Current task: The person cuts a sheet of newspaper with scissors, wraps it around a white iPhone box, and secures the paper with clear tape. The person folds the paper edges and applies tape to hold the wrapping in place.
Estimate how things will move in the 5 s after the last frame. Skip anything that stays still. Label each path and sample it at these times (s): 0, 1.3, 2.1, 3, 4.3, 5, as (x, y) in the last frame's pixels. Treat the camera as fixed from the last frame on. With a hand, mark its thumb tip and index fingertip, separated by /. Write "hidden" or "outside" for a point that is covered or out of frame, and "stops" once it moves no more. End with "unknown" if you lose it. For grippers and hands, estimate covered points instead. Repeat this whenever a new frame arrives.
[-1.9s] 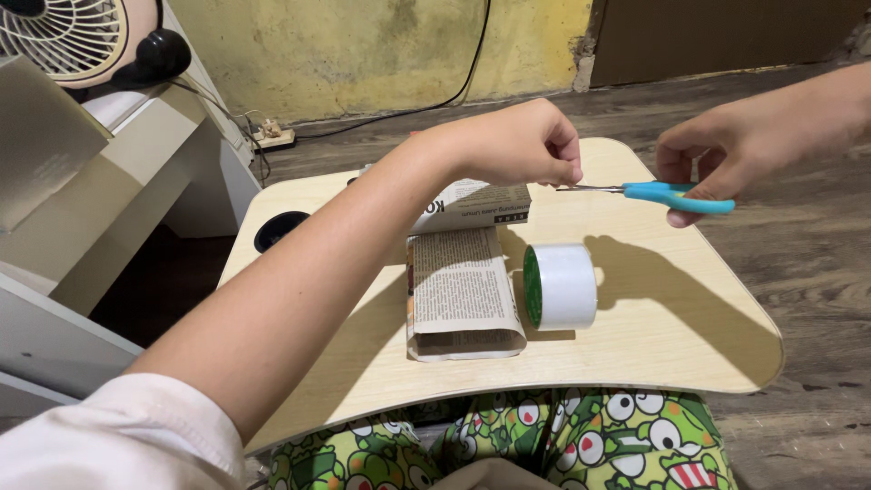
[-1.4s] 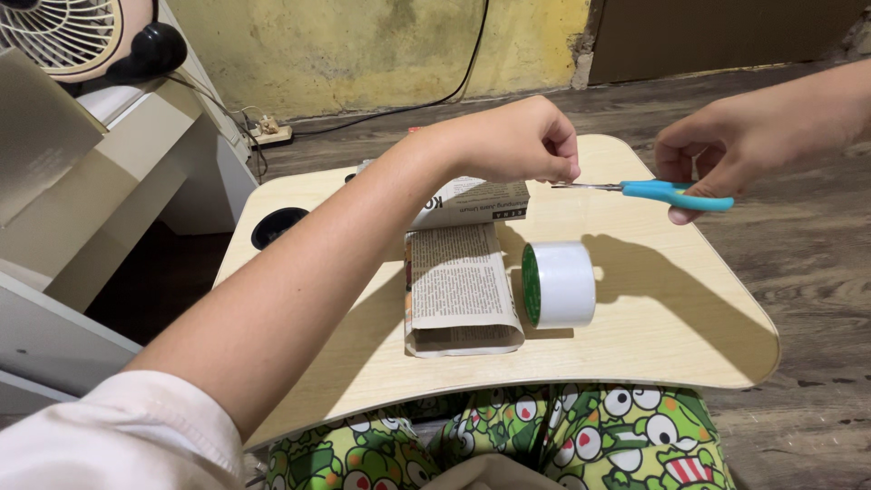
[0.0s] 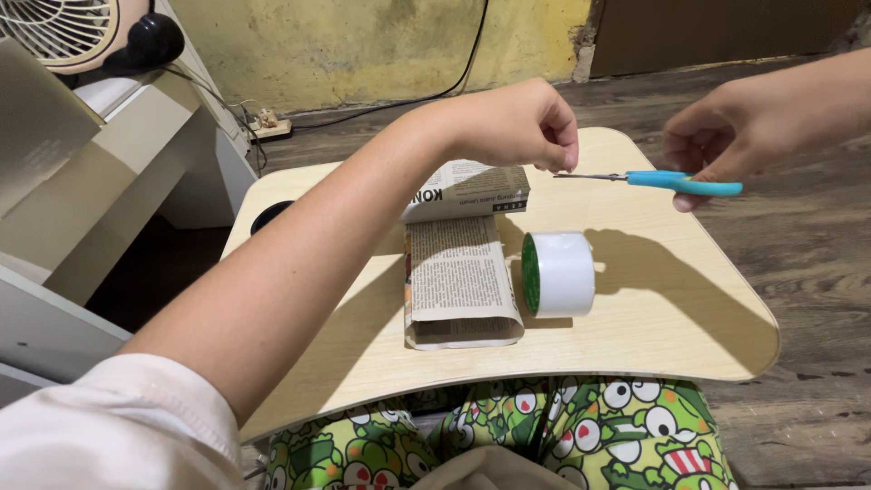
blue-handled scissors: (651, 178) (632, 177) (634, 175) (638, 175) (656, 164) (649, 167)
piece of clear tape: hidden hidden (556, 165) (348, 258) (229, 458) (239, 452)
left hand: (570, 164)/(563, 168) (568, 163)/(564, 168) (568, 154)/(564, 159) (345, 243)/(350, 253) (226, 425)/(224, 452) (230, 423)/(228, 454)
right hand: (679, 208)/(692, 186) (658, 208)/(679, 183) (663, 199)/(690, 181) (666, 202)/(682, 181) (686, 177)/(691, 156) (676, 175)/(686, 160)

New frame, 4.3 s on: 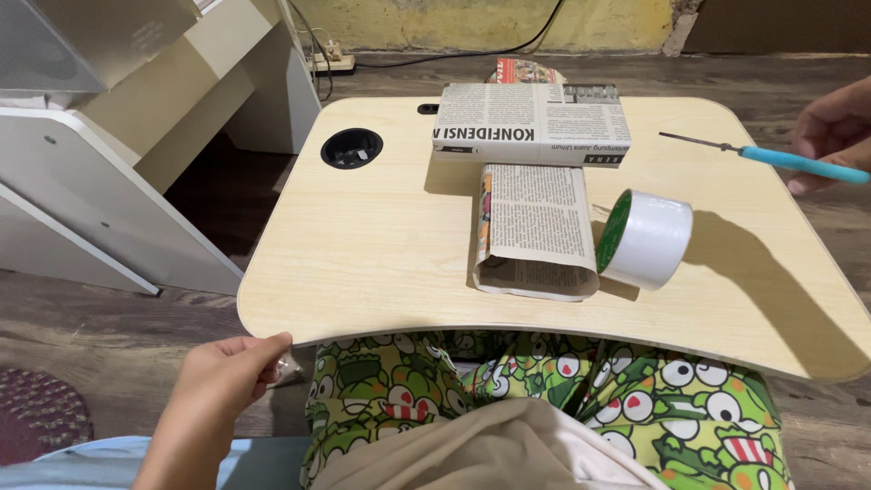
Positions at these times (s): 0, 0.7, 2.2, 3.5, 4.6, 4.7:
blue-handled scissors: (766, 155) (754, 159) (736, 157) (759, 169) (800, 206) (783, 199)
left hand: (283, 339)/(279, 362) (288, 337)/(284, 364) (237, 243)/(214, 268) (691, 162)/(676, 159) (681, 146)/(671, 149) (682, 145)/(672, 148)
right hand: (800, 175)/(813, 152) (785, 172)/(803, 156) (765, 187)/(799, 175) (785, 210)/(827, 193) (820, 250)/(857, 226) (805, 238)/(836, 219)

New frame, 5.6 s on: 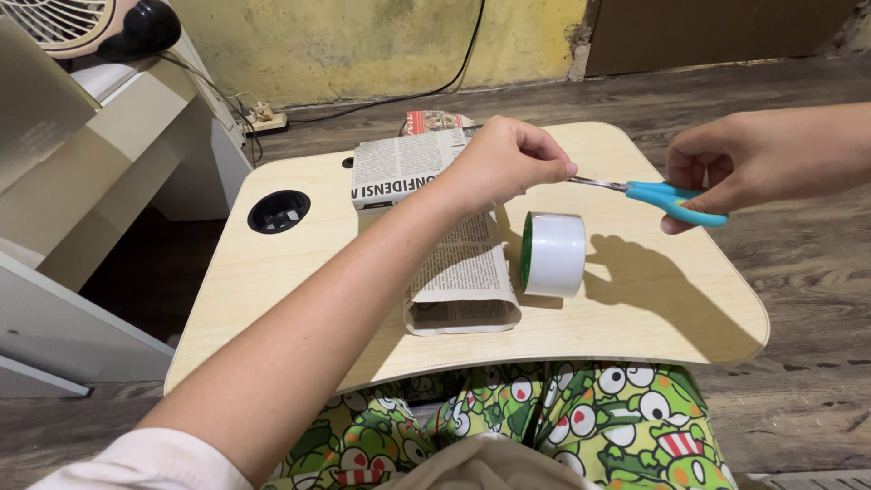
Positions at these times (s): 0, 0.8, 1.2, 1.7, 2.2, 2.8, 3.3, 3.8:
blue-handled scissors: (648, 192) (658, 190) (653, 187) (655, 185) (653, 184) (656, 184) (655, 184) (664, 184)
right hand: (669, 220)/(689, 201) (681, 227)/(703, 196) (676, 217)/(697, 193) (679, 224)/(703, 196) (676, 223)/(700, 199) (681, 217)/(700, 198) (680, 217)/(699, 198) (691, 221)/(716, 197)

